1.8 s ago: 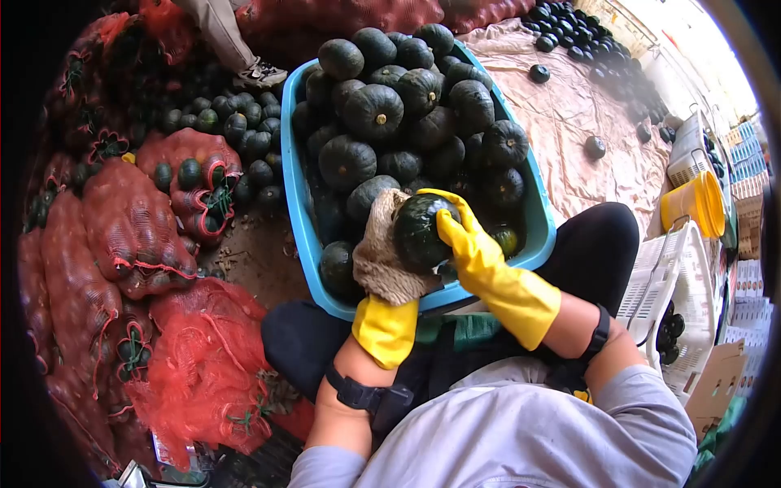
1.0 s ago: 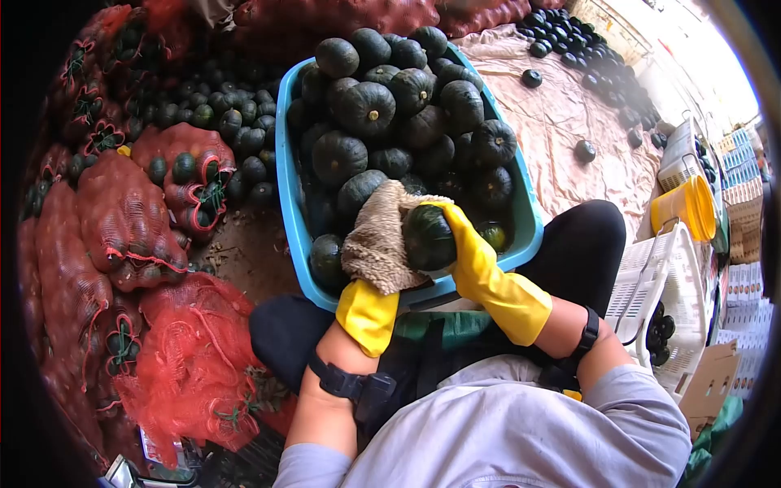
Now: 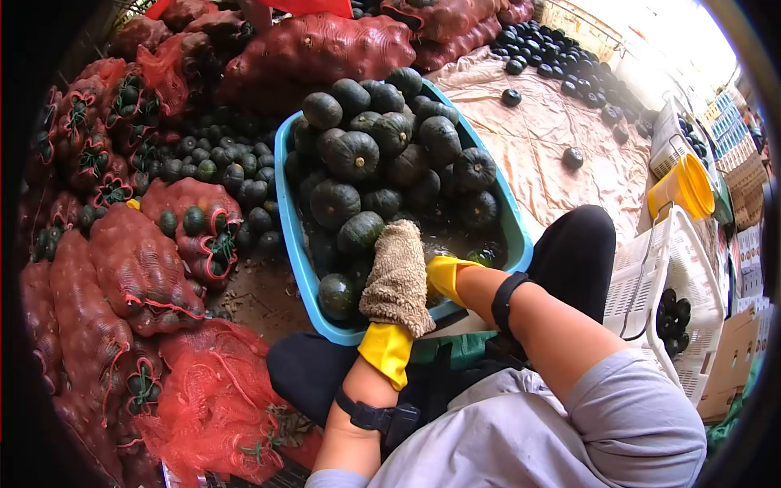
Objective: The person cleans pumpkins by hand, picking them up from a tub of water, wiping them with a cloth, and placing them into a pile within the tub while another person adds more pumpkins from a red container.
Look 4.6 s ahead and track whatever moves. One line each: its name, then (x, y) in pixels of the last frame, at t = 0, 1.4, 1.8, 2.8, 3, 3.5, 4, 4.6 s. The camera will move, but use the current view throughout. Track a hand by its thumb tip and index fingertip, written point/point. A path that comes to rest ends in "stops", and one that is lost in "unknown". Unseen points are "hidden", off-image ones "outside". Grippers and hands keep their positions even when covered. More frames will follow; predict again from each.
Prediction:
beige knitted cloth: (397, 278) (381, 281) (382, 282) (404, 273) (427, 279) (417, 275) (402, 259) (393, 260)
dark green pumpkin: hidden (411, 232) (408, 235) (518, 201) (711, 240) hidden hidden hidden
dark green pumpkin: (484, 256) (484, 256) (484, 256) (484, 256) (484, 256) (479, 258) (435, 255) (422, 223)
left hand: (425, 260)/(411, 239) (437, 261)/(406, 216) (437, 255)/(406, 221) (436, 252)/(431, 241) (442, 252)/(438, 242) (433, 295)/(433, 272) (458, 260)/(446, 222) (417, 200)/(445, 183)
right hand: (407, 291)/(406, 260) (421, 217)/(413, 191) (411, 246)/(416, 207) (541, 199)/(535, 185) (704, 234)/(696, 210) (464, 279)/(458, 261) (438, 256)/(433, 224) (400, 227)/(406, 190)

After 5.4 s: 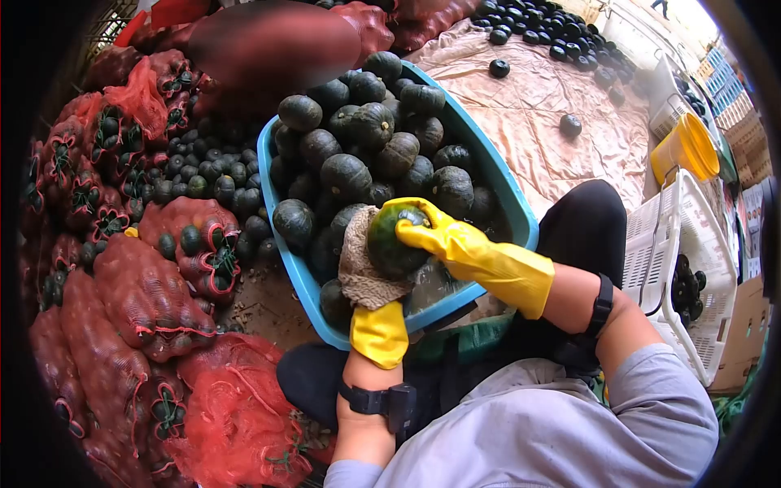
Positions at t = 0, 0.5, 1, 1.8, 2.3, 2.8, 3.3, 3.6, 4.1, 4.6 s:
beige knitted cloth: (364, 262) (378, 264) (372, 261) (398, 270) (393, 235) (413, 271) (390, 267) (376, 275) stops
dark green pumpkin: (398, 240) (403, 222) (407, 224) hidden hidden hidden hidden hidden hidden hidden
dark green pumpkin: hidden (452, 273) (452, 273) (443, 271) (432, 267) (423, 191) (396, 226) (389, 248) (384, 237) (390, 238)
left hand: (425, 247)/(394, 210) (432, 250)/(383, 204) (418, 237)/(392, 204) (425, 249)/(422, 226) (437, 245)/(429, 224) (454, 229)/(432, 193) (436, 231)/(396, 196) (435, 258)/(389, 220) (434, 256)/(375, 221) (415, 249)/(380, 218)
right hand: (394, 232)/(387, 207) (408, 243)/(406, 190) (404, 244)/(398, 195) (450, 284)/(446, 248) (404, 280)/(397, 245) (396, 202)/(409, 169) (384, 226)/(378, 202) (396, 230)/(383, 209) (392, 237)/(391, 203) (389, 249)/(388, 205)

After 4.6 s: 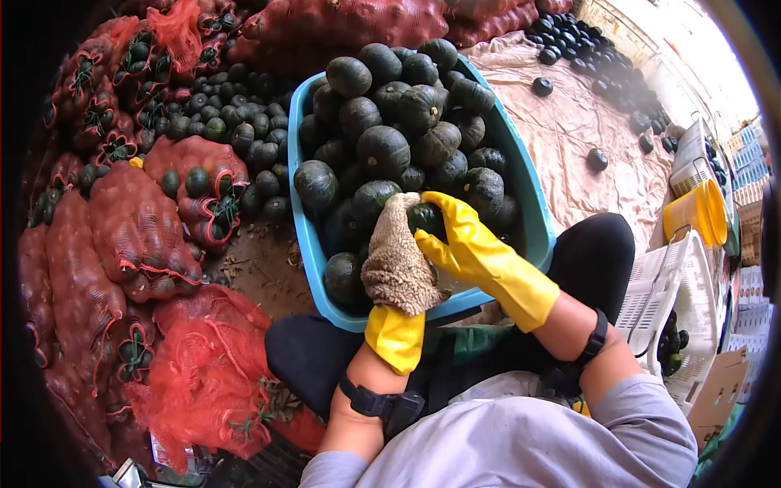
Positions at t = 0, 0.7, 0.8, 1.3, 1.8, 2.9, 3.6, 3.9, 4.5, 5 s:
beige knitted cloth: (398, 259) (384, 258) (404, 261) (402, 264) (400, 247) (421, 270) (407, 241) (387, 251) (386, 251) (404, 251)
dark green pumpkin: (426, 223) (418, 233) (425, 216) (433, 244) (537, 189) hidden hidden hidden hidden hidden
dark green pumpkin: (482, 193) (482, 193) (482, 193) (482, 193) hidden (447, 228) (436, 249) (438, 248) (434, 247) (431, 226)
left hand: (442, 241)/(416, 201) (444, 257)/(414, 210) (457, 260)/(425, 214) (454, 273)/(428, 222) (444, 278)/(442, 224) (484, 241)/(468, 212) (457, 224)/(450, 184) (452, 267)/(447, 203) (449, 266)/(423, 205) (454, 231)/(429, 182)
right hand: (416, 234)/(424, 190) (421, 220)/(418, 195) (429, 203)/(442, 179) (426, 266)/(430, 221) (562, 164)/(508, 175) (468, 219)/(454, 191) (438, 246)/(434, 206) (436, 245)/(438, 201) (439, 268)/(430, 208) (440, 247)/(439, 182)

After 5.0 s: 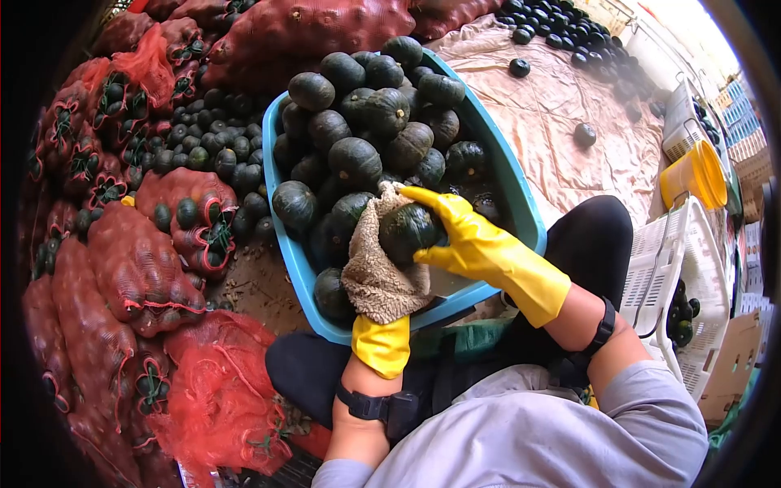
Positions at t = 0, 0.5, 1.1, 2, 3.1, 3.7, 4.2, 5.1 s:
dark green pumpkin: hidden hidden hidden (429, 243) (415, 260) (408, 231) (406, 244) (411, 242)
left hand: (428, 238)/(396, 193) (428, 237)/(390, 194) (413, 252)/(398, 212) (418, 232)/(418, 221) (441, 259)/(425, 217) (438, 244)/(396, 201) (427, 252)/(389, 207) (411, 228)/(399, 202)
right hand: (420, 255)/(409, 189) (411, 242)/(410, 192) (401, 240)/(407, 200) (434, 276)/(428, 251) (402, 245)/(395, 215) (405, 244)/(406, 202) (407, 260)/(394, 205) (428, 240)/(416, 208)

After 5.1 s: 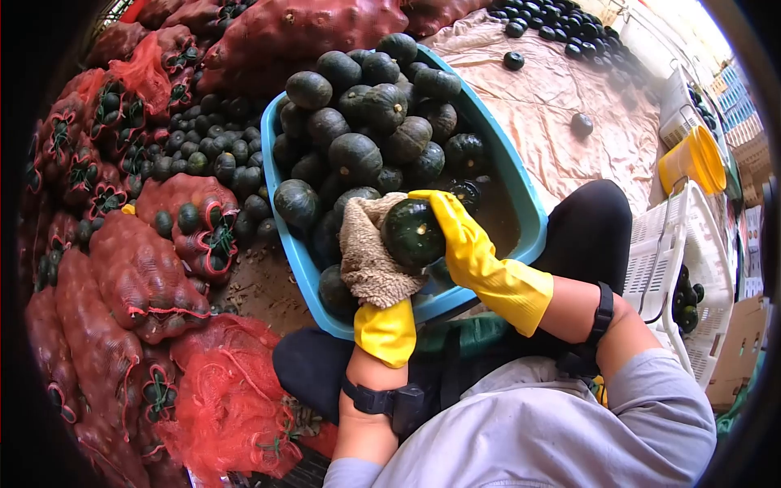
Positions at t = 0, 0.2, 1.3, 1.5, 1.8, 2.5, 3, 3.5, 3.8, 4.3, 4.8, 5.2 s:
beige knitted cloth: (371, 253) (375, 254) (380, 253) (388, 255) (370, 253) (377, 258) (379, 271) (386, 269) (374, 268) (387, 278) (396, 261) (421, 263)
dark green pumpkin: (414, 233) (449, 219) hidden hidden hidden hidden hidden hidden hidden hidden hidden hidden
dark green pumpkin: hidden (462, 266) (453, 240) (421, 217) (421, 241) (410, 238) (408, 223) (415, 224) (408, 232) (396, 230) (721, 197) hidden
left hand: (413, 219)/(400, 194) (395, 214)/(391, 203) (405, 218)/(398, 198) (402, 213)/(389, 188) (403, 214)/(392, 180) (438, 244)/(412, 201) (435, 238)/(402, 209) (441, 257)/(398, 217) (437, 256)/(394, 205) (421, 235)/(389, 192) (420, 227)/(416, 209) (443, 249)/(450, 239)
right hand: (431, 231)/(417, 199) (466, 223)/(445, 182) (458, 252)/(431, 221) (413, 231)/(415, 181) (412, 256)/(404, 204) (417, 209)/(403, 189) (404, 233)/(407, 198) (414, 232)/(410, 198) (417, 225)/(405, 214) (402, 254)/(399, 188) (717, 204)/(699, 159) (461, 236)/(446, 193)

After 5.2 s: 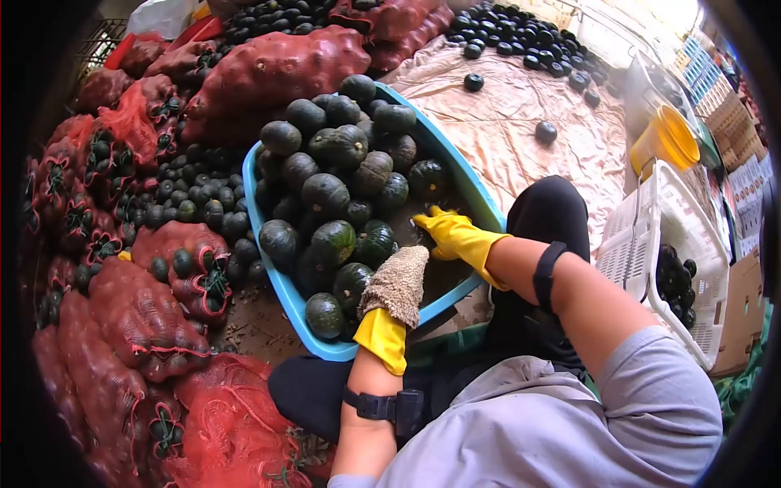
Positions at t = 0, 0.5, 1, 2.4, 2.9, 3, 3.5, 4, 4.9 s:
beige knitted cloth: (397, 284) (388, 277) (360, 276) (347, 284) (371, 286) (362, 284) (399, 287) (399, 285) (390, 274)
dark green pumpkin: (427, 228) (411, 239) (384, 263) (374, 260) (389, 232) (398, 268) (699, 180) hidden hidden
left hand: (416, 269)/(420, 259) (422, 239)/(413, 214) (372, 221)/(399, 201) (386, 258)/(361, 231) (404, 257)/(368, 228) (399, 257)/(375, 234) (428, 272)/(423, 265) (426, 252)/(420, 246) (425, 257)/(411, 230)
right hand: (434, 255)/(415, 218) (391, 251)/(401, 220) (378, 272)/(367, 232) (381, 287)/(357, 231) (376, 248)/(386, 202) (390, 244)/(383, 233) (682, 180)/(656, 130) (338, 263)/(311, 238) (417, 225)/(408, 210)

